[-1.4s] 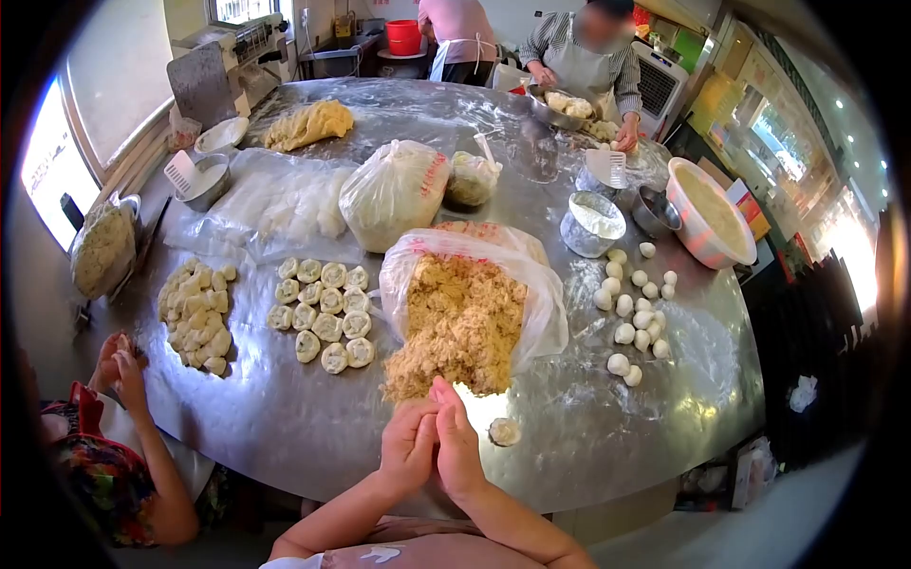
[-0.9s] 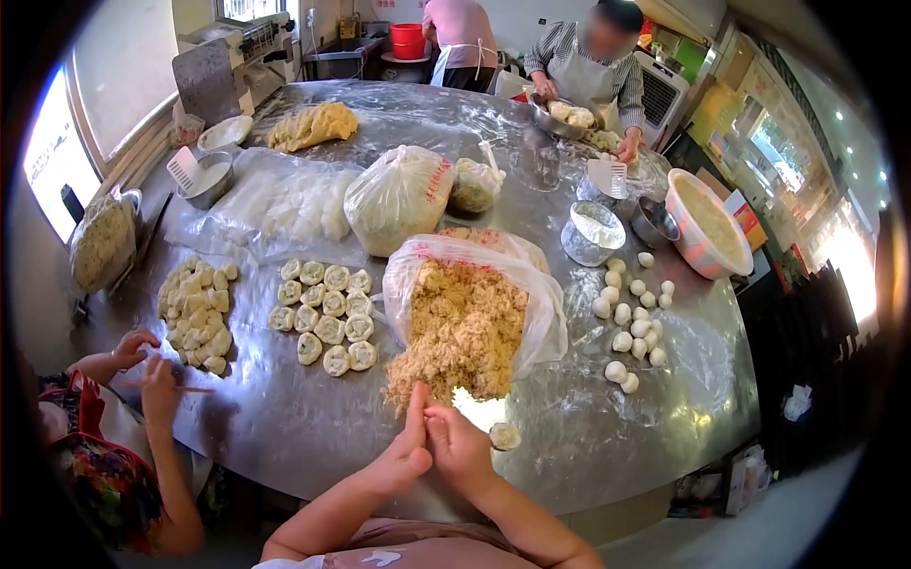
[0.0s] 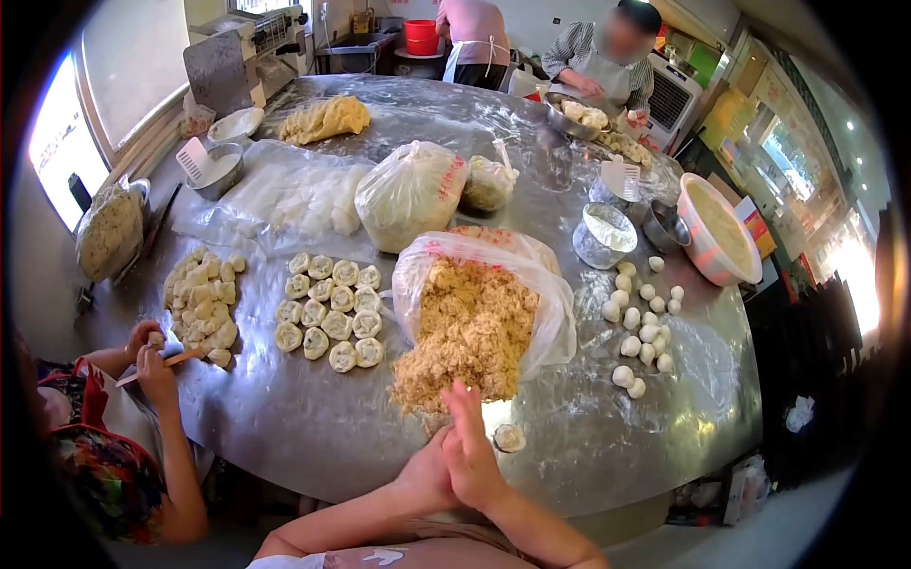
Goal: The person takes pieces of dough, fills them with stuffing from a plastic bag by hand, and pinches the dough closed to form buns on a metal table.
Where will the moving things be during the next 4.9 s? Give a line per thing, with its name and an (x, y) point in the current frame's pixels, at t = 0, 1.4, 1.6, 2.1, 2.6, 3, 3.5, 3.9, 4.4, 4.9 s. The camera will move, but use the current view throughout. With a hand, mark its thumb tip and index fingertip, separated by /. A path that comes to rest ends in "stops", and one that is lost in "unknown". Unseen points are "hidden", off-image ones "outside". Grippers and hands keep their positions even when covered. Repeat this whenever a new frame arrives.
white dough bun: hidden (427, 445) (449, 426) (529, 414) hidden hidden hidden hidden hidden hidden
filled dough piece: (288, 337) (288, 337) (288, 337) (288, 337) (288, 336) (291, 366) (381, 430) (413, 428) (416, 417) (411, 426)
left hand: (480, 479)/(483, 433) (386, 396)/(418, 428) (378, 398)/(433, 383) (400, 406)/(413, 389) (292, 338)/(272, 339) (294, 365)/(293, 357) (386, 418)/(397, 417) (407, 412)/(423, 406) (422, 415)/(432, 406) (416, 419)/(428, 410)
right hand: (436, 441)/(448, 396) (456, 453)/(471, 418) (451, 434)/(452, 418) (547, 412)/(519, 421) (449, 446)/(461, 417) (435, 428)/(443, 408) (425, 419)/(429, 409) (419, 431)/(420, 419) (435, 418)/(441, 405) (429, 441)/(425, 417)

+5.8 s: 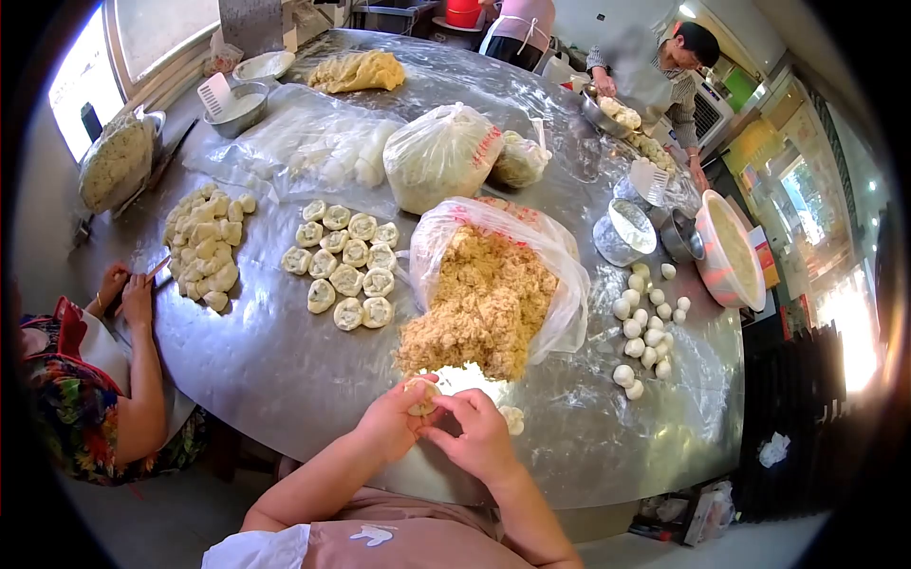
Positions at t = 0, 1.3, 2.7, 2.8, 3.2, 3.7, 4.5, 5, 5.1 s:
filled dough piece: (347, 314) (347, 314) (347, 314) (347, 314) (347, 314) (347, 314) (347, 314) (360, 326) (362, 337)
left hand: (421, 387)/(433, 380) (460, 423)/(477, 409) (468, 409)/(475, 383) (464, 391)/(477, 374) (375, 356)/(418, 380) (405, 368)/(442, 383) (347, 311)/(320, 290) (362, 337)/(352, 319) (370, 341)/(359, 324)
right hand: (434, 417)/(440, 403) (466, 423)/(454, 407) (491, 376)/(507, 332) (491, 404)/(487, 340) (412, 413)/(425, 379) (455, 399)/(422, 395) (467, 398)/(479, 377) (429, 382)/(435, 366) (424, 390)/(430, 374)

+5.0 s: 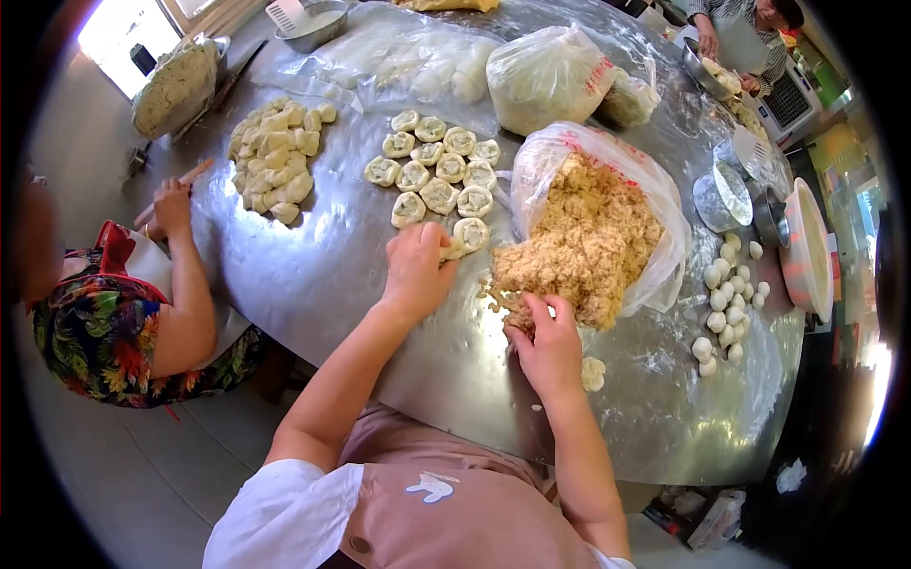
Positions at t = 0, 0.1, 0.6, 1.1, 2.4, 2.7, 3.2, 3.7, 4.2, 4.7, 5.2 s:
filled dough piece: (450, 248) (452, 260) (501, 330) (522, 319) hidden hidden hidden hidden hidden (583, 354) (565, 353)
left hand: (451, 260)/(442, 238) (461, 265)/(450, 245) (505, 309)/(515, 308) (530, 317)/(537, 305) (527, 352)/(541, 338) (550, 360)/(565, 339) (557, 346)/(572, 335) (570, 347)/(575, 299) (495, 270)/(515, 328) (506, 304)/(547, 336) (536, 297)/(564, 325)
right hand: (520, 319)/(531, 301) (512, 326)/(521, 310) (560, 320)/(561, 309) (535, 336)/(542, 325) (519, 360)/(537, 337) (563, 355)/(562, 340) (599, 343)/(568, 299) (561, 337)/(578, 293) (579, 358)/(591, 291) (567, 358)/(539, 326) (574, 351)/(534, 331)

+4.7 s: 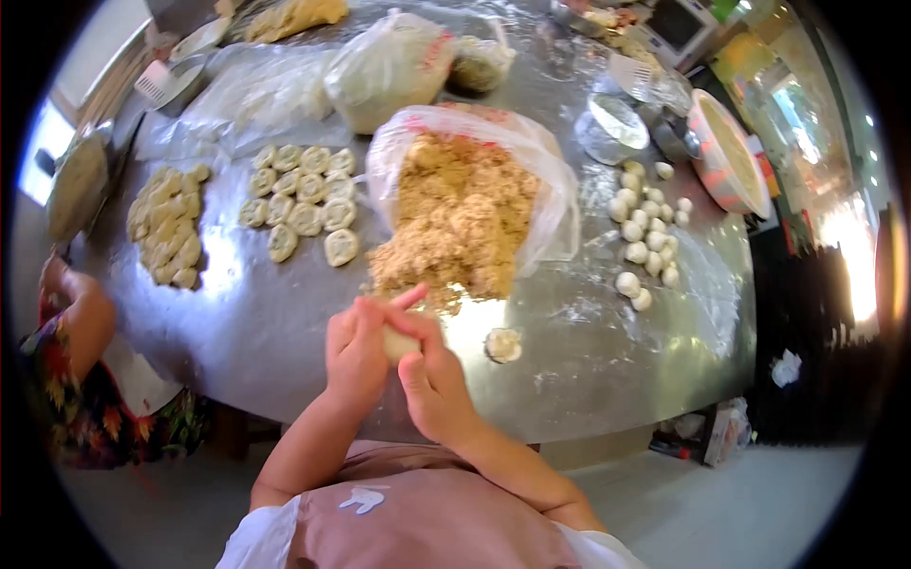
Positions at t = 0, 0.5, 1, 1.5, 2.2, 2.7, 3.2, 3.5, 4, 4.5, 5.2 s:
filled dough piece: (400, 343) (393, 345) (570, 260) (596, 238) stops
filled dough piece: (282, 243) (282, 243) (279, 241) (318, 288) (384, 326) (392, 318) (389, 327) (395, 331) (420, 320) hidden hidden
left hand: (351, 309)/(414, 326) (376, 294)/(416, 312) (282, 244)/(257, 238) (314, 278)/(327, 265) (385, 314)/(394, 299) (400, 317)/(405, 295) (379, 316)/(405, 300) (409, 334)/(420, 306) (417, 330)/(422, 292) (404, 368)/(422, 286) (394, 295)/(425, 321)
right hand: (417, 346)/(395, 319) (433, 336)/(403, 325) (613, 289)/(574, 269) (407, 320)/(411, 302) (408, 328)/(411, 314) (406, 327)/(407, 308) (375, 363)/(403, 289) (378, 360)/(394, 315) (442, 303)/(421, 290) (444, 307)/(412, 319) (474, 322)/(453, 251)

